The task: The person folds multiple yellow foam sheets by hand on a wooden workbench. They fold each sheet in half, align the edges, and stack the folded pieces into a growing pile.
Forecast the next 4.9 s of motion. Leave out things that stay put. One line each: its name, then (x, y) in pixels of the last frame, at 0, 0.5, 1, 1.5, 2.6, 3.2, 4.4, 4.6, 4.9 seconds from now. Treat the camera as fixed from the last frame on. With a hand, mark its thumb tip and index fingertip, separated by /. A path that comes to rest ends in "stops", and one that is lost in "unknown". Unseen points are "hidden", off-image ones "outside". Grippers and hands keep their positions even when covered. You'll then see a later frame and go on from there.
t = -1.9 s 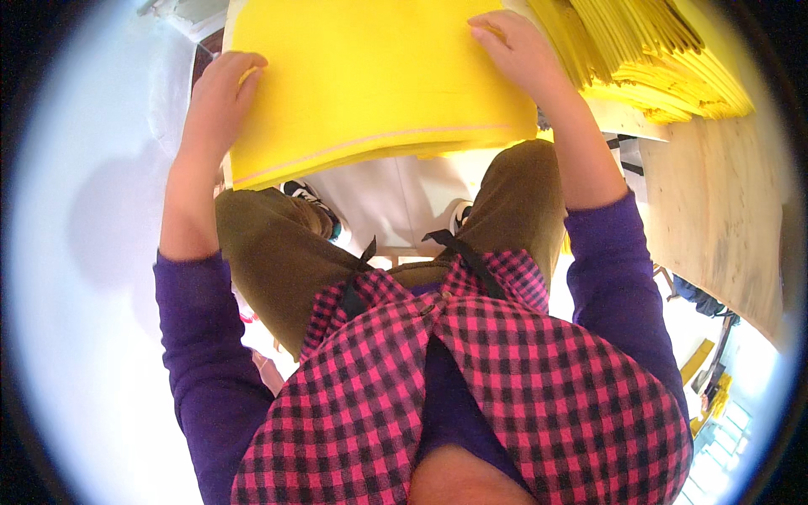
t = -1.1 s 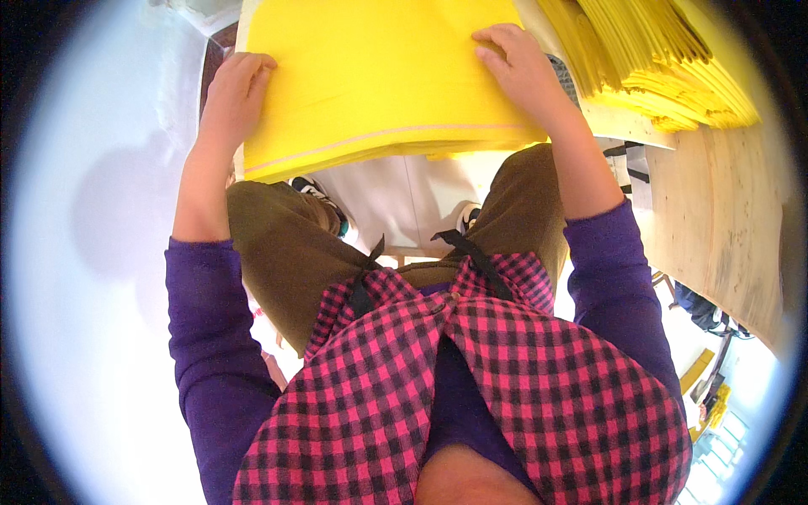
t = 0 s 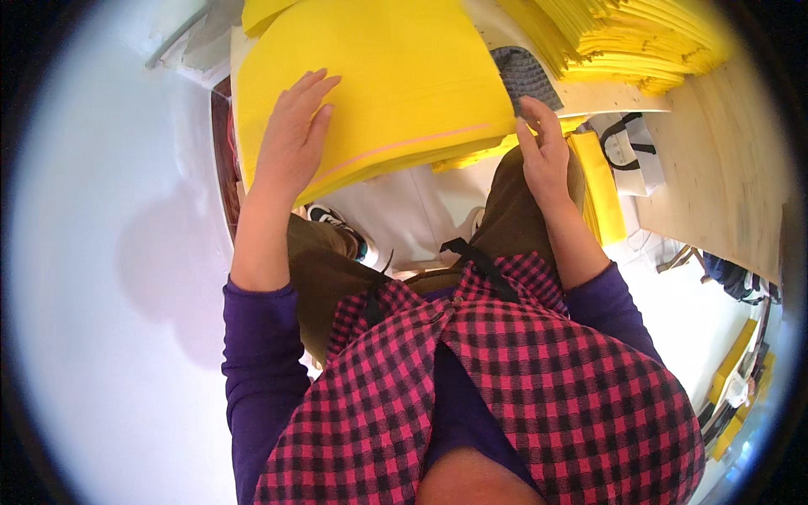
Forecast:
left hand: (324, 108)/(336, 79) (381, 117)/(381, 91) (383, 118)/(379, 90) (294, 142)/(282, 118) (276, 158)/(268, 138) (238, 162)/(241, 150) (279, 133)/(276, 110) (315, 100)/(319, 78) (427, 56)/(427, 50)
right hand: (517, 126)/(524, 104) (518, 132)/(523, 109) (539, 138)/(542, 115) (539, 130)/(538, 111) (532, 131)/(526, 122) (534, 117)/(517, 96) (513, 101)/(514, 90) (503, 94)/(510, 87) (503, 93)/(506, 91)

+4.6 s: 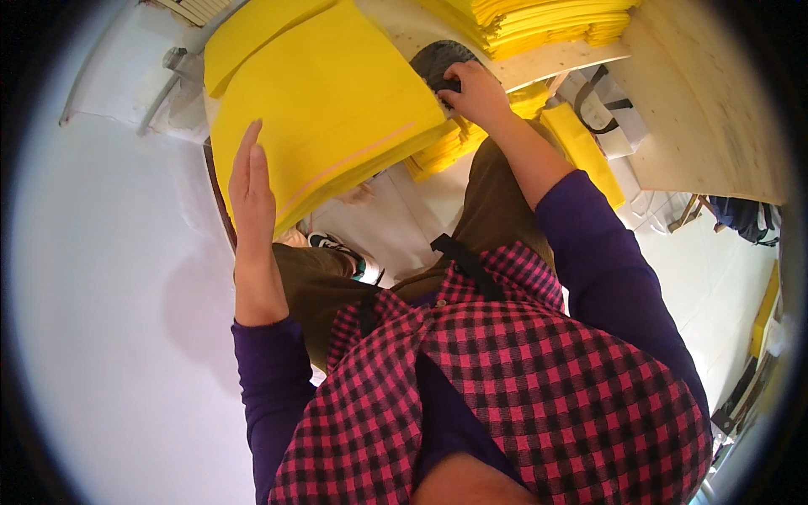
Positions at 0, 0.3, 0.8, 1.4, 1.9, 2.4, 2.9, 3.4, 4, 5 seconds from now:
left hand: (256, 143)/(261, 123) (342, 78)/(347, 72) (351, 96)/(356, 85) (371, 117)/(369, 79) (377, 116)/(371, 76) (376, 113)/(370, 72) (376, 110)/(371, 75) (379, 112)/(374, 79) (369, 107)/(370, 76) (358, 104)/(373, 86)
right hand: (444, 89)/(450, 80) (446, 88)/(450, 85) (435, 83)/(432, 71) (418, 96)/(412, 65) (410, 81)/(408, 56) (399, 75)/(400, 52) (424, 66)/(418, 48) (410, 85)/(410, 51) (404, 74)/(408, 53) (414, 83)/(413, 81)

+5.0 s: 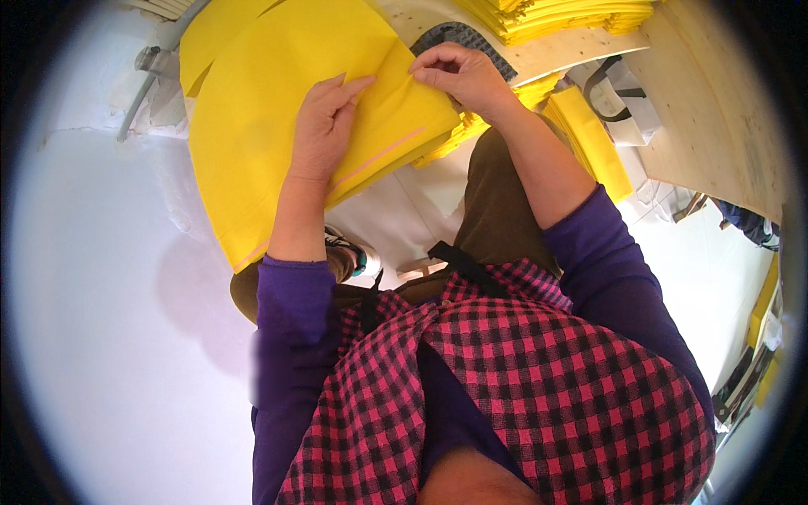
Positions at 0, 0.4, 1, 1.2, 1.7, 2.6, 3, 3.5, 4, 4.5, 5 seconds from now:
left hand: (352, 102)/(368, 81) (375, 115)/(373, 90) (370, 108)/(369, 94) (371, 109)/(370, 94) (373, 110)/(373, 94) (353, 106)/(346, 62) (357, 109)/(365, 87) (375, 117)/(370, 89) stops
right hand: (416, 75)/(414, 72) (411, 67)/(411, 65) (420, 60)/(412, 58) (420, 63)/(412, 57) (421, 64)/(412, 61) (428, 58)/(414, 37) (423, 93)/(410, 60) (412, 81)/(408, 50) (421, 67)/(418, 62) (420, 77)/(419, 69) (417, 82)/(416, 63)

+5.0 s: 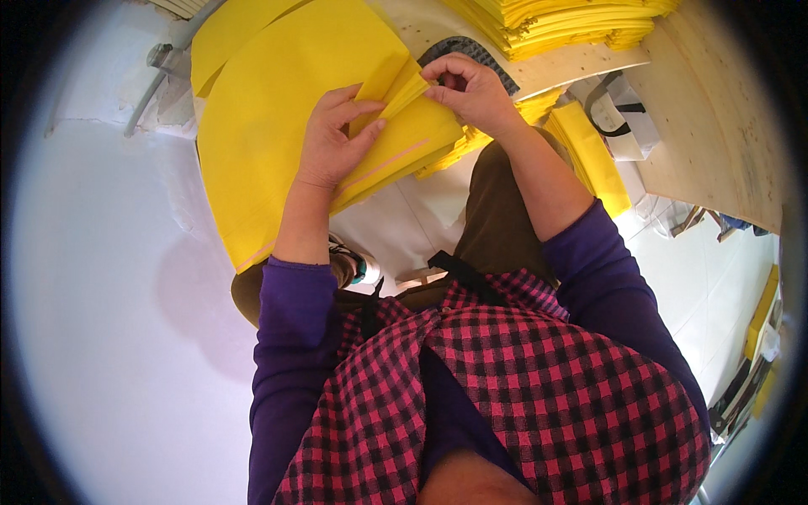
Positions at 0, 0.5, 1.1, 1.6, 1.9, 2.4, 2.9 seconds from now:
left hand: (379, 125)/(378, 105) (385, 127)/(379, 85) (358, 112)/(373, 79) (351, 111)/(365, 72) (349, 112)/(371, 80) (353, 116)/(379, 103) (378, 129)/(378, 111)
right hand: (424, 94)/(423, 75) (410, 85)/(411, 71) (415, 77)/(416, 64) (460, 83)/(466, 72) (463, 90)/(467, 87) (432, 101)/(428, 91) (419, 87)/(421, 83)

